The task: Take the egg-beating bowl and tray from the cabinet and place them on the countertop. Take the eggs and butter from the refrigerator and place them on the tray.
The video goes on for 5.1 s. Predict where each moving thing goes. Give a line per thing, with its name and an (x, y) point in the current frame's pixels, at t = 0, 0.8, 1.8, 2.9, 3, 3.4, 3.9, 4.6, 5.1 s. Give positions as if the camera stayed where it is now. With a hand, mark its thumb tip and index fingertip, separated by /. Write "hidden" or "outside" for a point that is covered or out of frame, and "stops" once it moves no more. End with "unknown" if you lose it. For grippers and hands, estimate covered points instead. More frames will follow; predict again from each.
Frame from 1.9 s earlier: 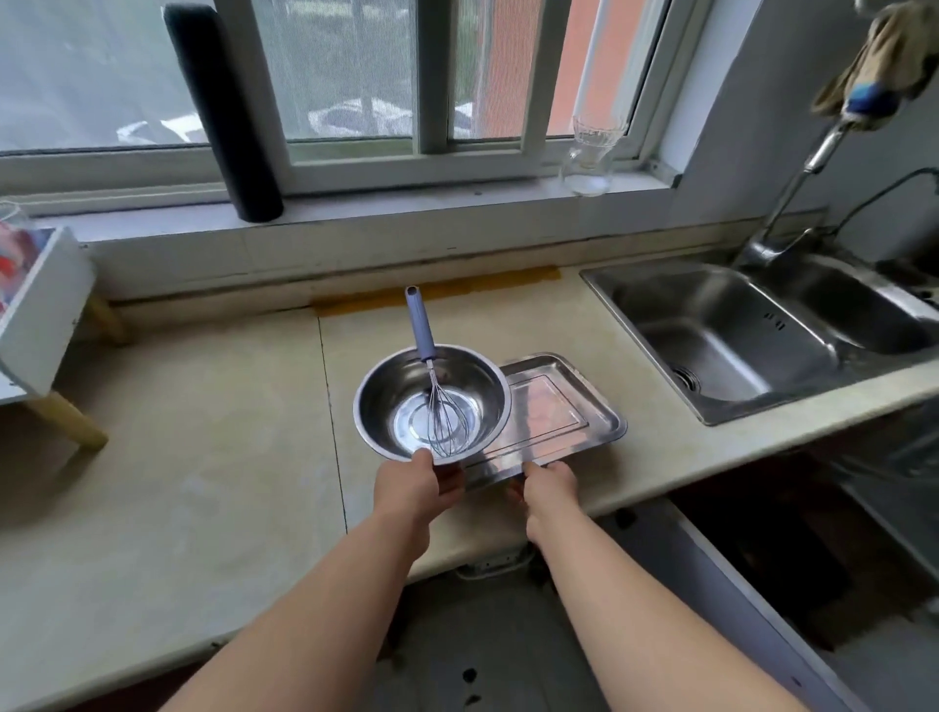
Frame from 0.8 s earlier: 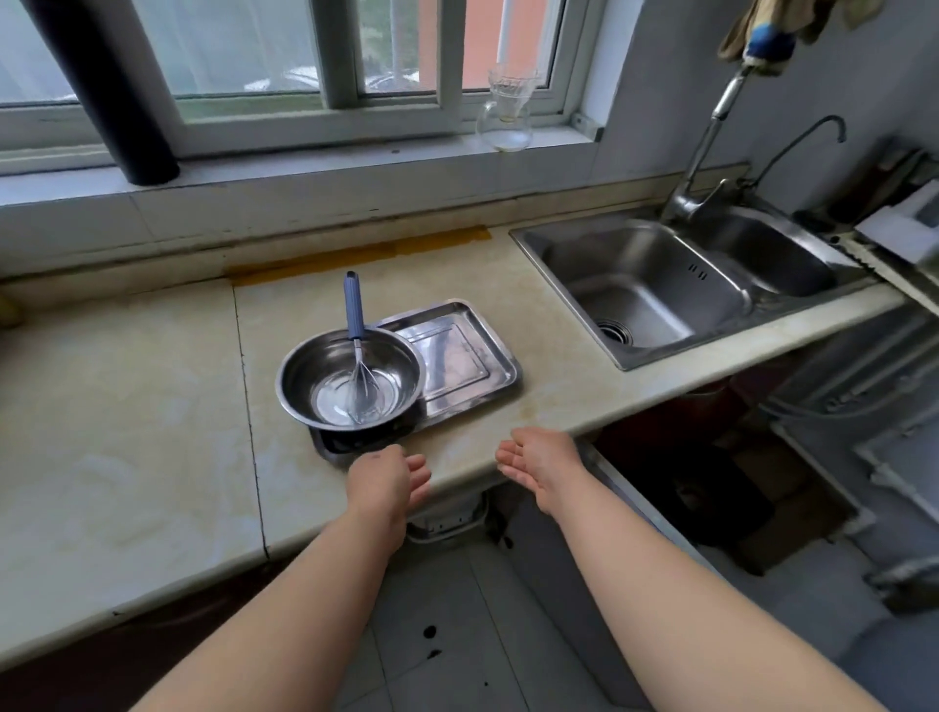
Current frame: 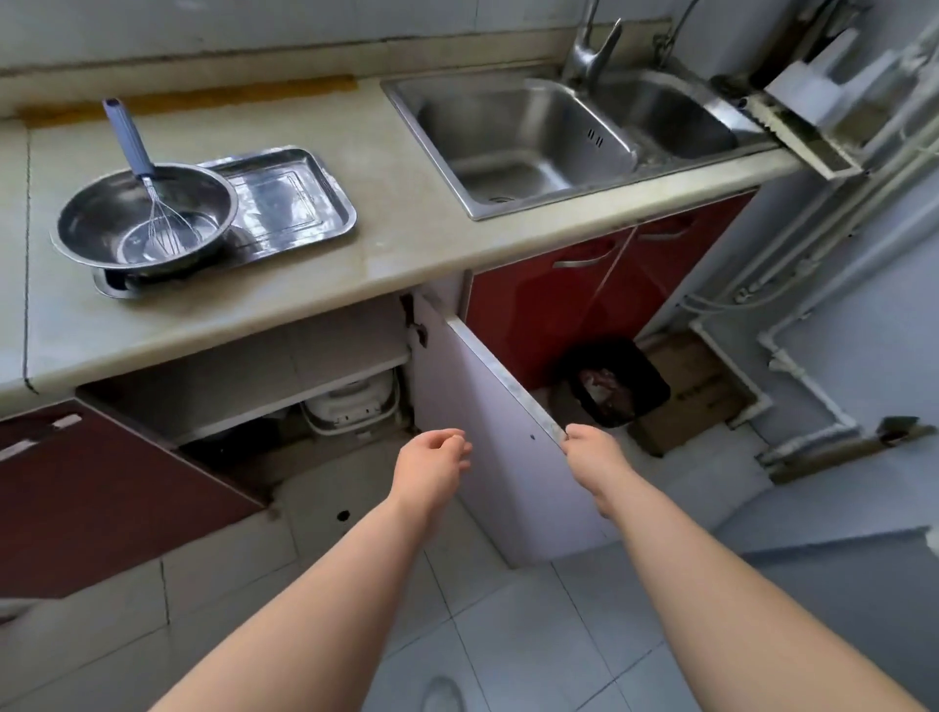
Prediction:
red cabinet door: (499, 448) (371, 470) (320, 399) (349, 410) (349, 410) (349, 410) (349, 410) hidden hidden
left hand: (454, 439)/(466, 433) (322, 540)/(336, 526) (124, 424)/(137, 464) (151, 366)/(181, 370) (160, 340)/(197, 344) (343, 235)/(351, 244) outside outside outside
right hand: (577, 459)/(571, 451) (376, 515)/(369, 496) (222, 412)/(242, 408) (236, 356)/(229, 350) (269, 335)/(276, 327) (522, 283)/(523, 263) outside unknown

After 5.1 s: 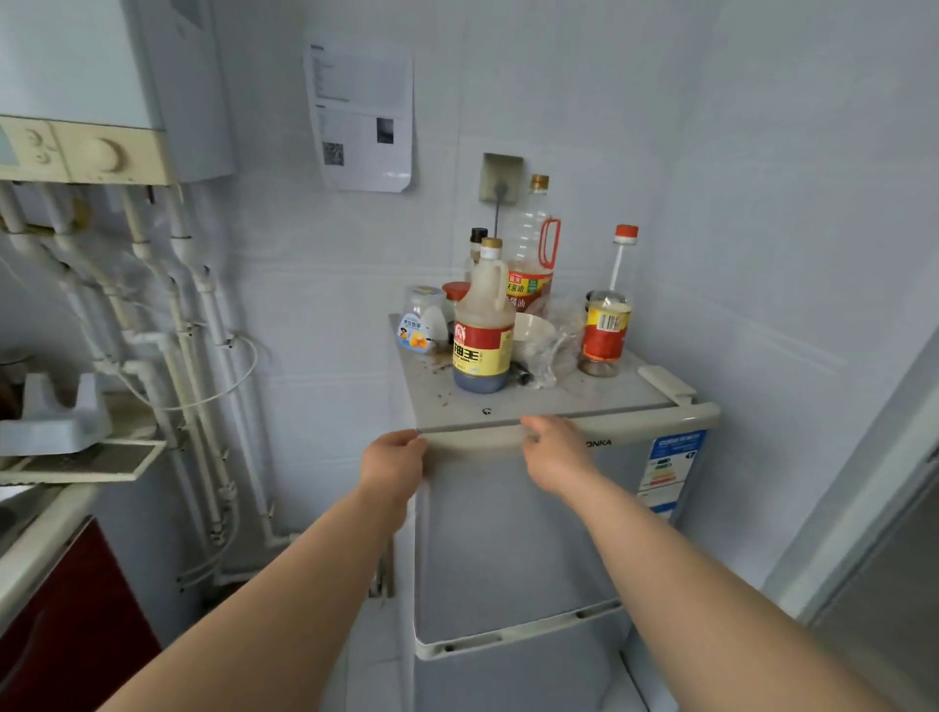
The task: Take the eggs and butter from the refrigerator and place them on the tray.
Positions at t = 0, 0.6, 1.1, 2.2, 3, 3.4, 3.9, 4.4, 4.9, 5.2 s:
gray refrigerator door: (543, 529) (538, 529) (556, 560) (820, 687) (837, 614) (856, 612) (749, 560) stops
left hand: (422, 443)/(431, 445) (431, 435)/(428, 441) (458, 484)/(456, 489) (905, 655)/(903, 637) (871, 543)/(897, 537) (806, 526)/(807, 513) (603, 551)/(609, 542) (541, 572)/(540, 562) (510, 543)/(508, 546) (507, 533)/(497, 542)
right hand: (530, 433)/(522, 416) (522, 435)/(516, 420) (539, 463)/(538, 453) outside outside (910, 536)/(904, 506) (677, 532)/(662, 511) (603, 551)/(589, 533) (542, 532)/(533, 516) (521, 528)/(509, 509)

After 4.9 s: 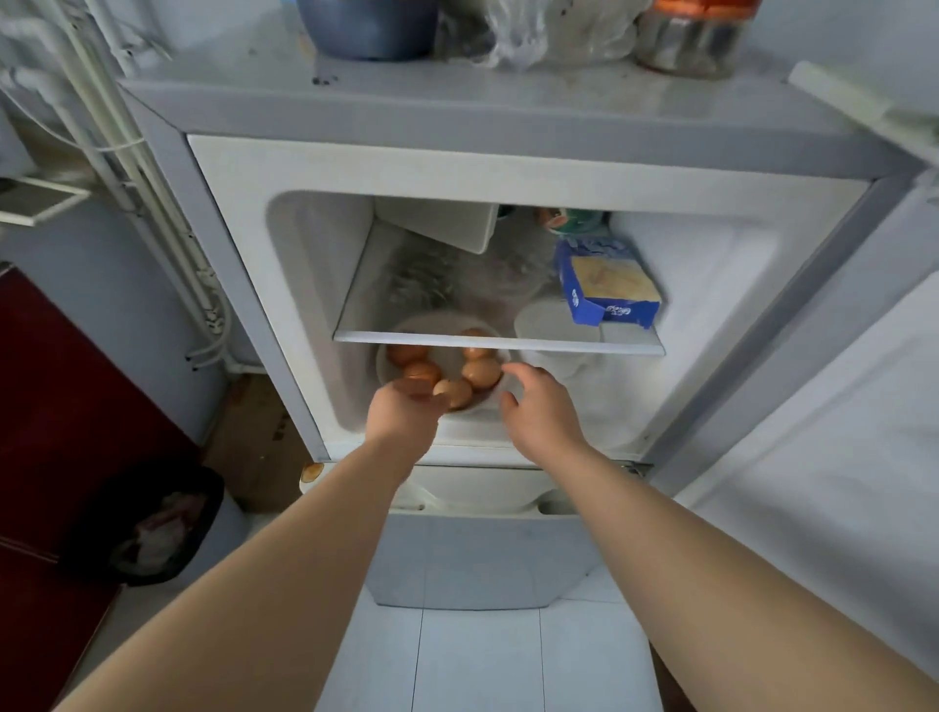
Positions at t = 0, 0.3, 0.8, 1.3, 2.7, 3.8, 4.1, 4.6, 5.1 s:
brown egg: (481, 373) (480, 371) (477, 371) (477, 369) outside hidden hidden hidden hidden
left hand: (445, 393)/(444, 397) (457, 380)/(442, 389) (455, 382)/(445, 384) (450, 378)/(437, 367) unknown
right hand: (505, 389)/(503, 365) (485, 379)/(477, 349) (479, 382)/(467, 346) (478, 380)/(482, 342) unknown

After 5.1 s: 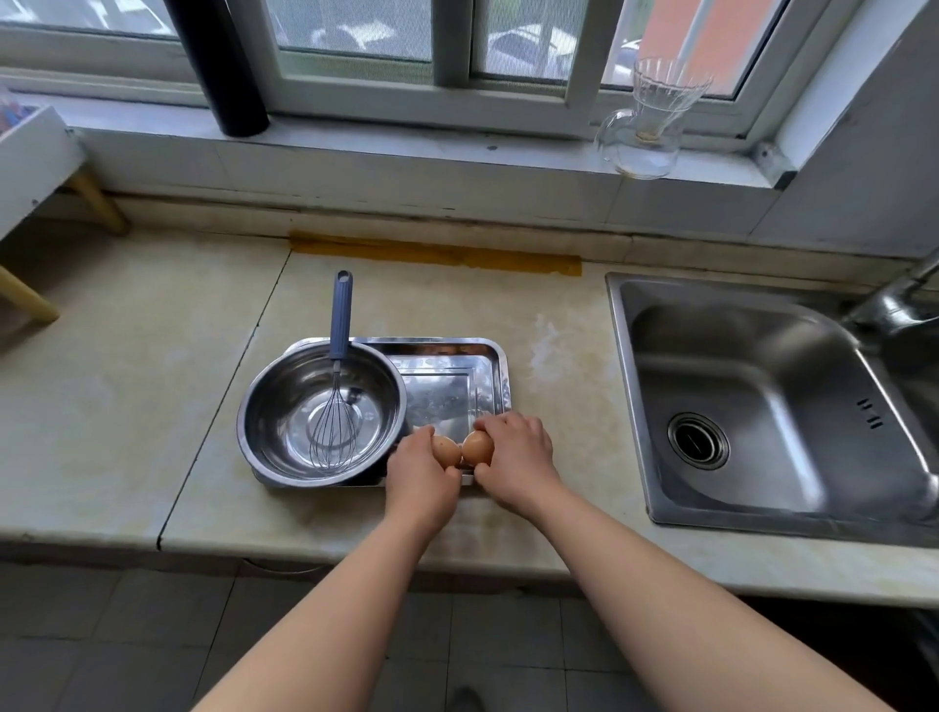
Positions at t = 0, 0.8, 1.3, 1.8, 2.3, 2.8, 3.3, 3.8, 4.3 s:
left hand: (447, 468)/(428, 424) (464, 470)/(452, 433) (623, 650)/(631, 600) unknown
right hand: (484, 460)/(474, 419) (532, 476)/(540, 423) outside/(750, 673) unknown

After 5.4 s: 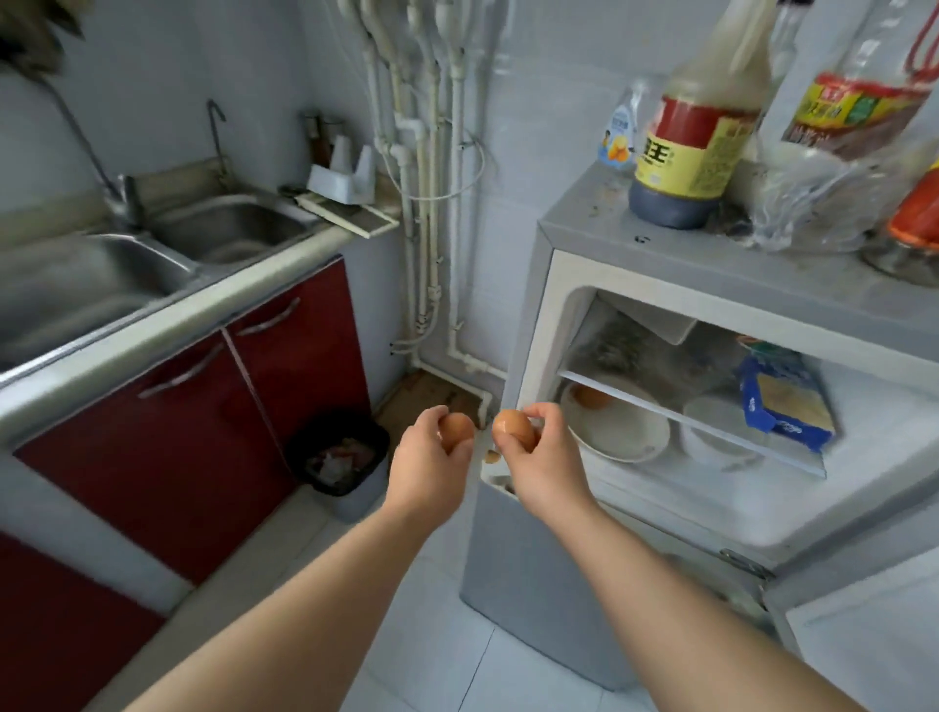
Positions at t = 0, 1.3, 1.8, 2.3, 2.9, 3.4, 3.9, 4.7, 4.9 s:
brown egg: (456, 430) outside outside outside outside outside outside hidden hidden
brown egg: (514, 430) outside outside outside outside outside outside hidden hidden
left hand: (467, 435)/(442, 400) outside outside outside outside outside outside (418, 535)/(435, 514) (506, 534)/(516, 511)
right hand: (499, 427)/(521, 411) outside outside outside outside outside outside (505, 567)/(513, 544) (607, 582)/(609, 558)

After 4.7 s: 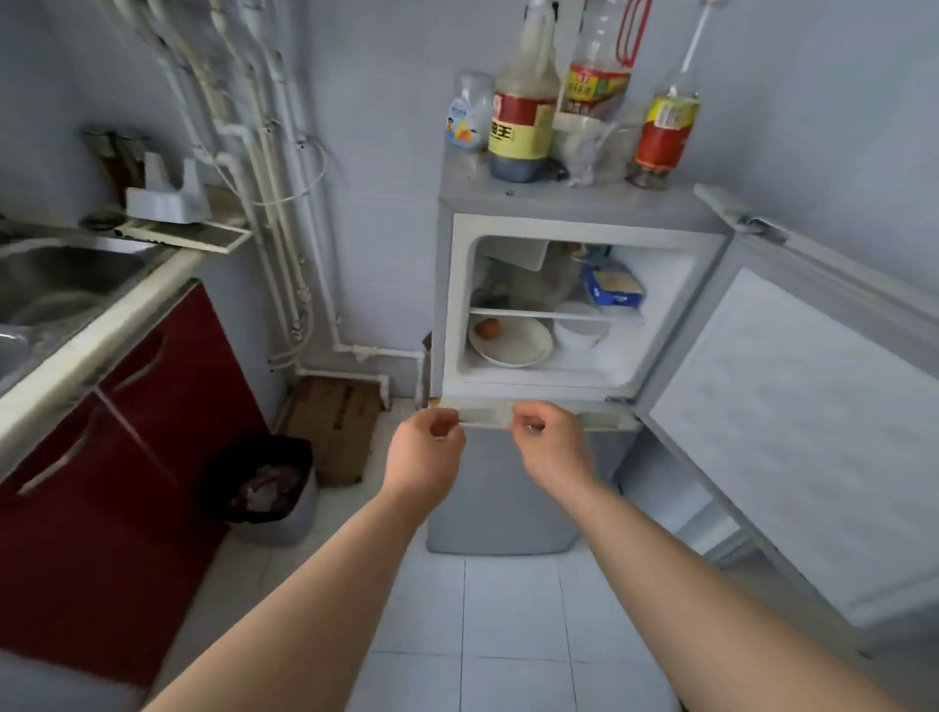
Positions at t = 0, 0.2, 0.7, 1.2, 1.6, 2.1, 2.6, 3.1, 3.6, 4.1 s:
brown egg: (489, 327) (489, 327) (489, 327) (489, 327) (488, 323) (485, 326) (516, 341) (573, 327) (569, 291) (565, 286)
left hand: (456, 424)/(456, 413) (506, 405)/(502, 395) (517, 366)/(510, 356) (509, 353)/(505, 339) (502, 338)/(497, 328) (501, 332)/(499, 325) (518, 343)/(505, 335) (579, 328)/(565, 320) (573, 292)/(559, 283) (568, 286)/(555, 278)
right hand: (514, 423)/(510, 412) (571, 410)/(565, 401) (579, 376)/(575, 369) (555, 358)/(559, 351) (547, 347)/(553, 336) (546, 347)/(551, 333) (551, 345)/(555, 335) (604, 312)/(611, 305) (596, 284)/(634, 277) (584, 287)/(631, 278)

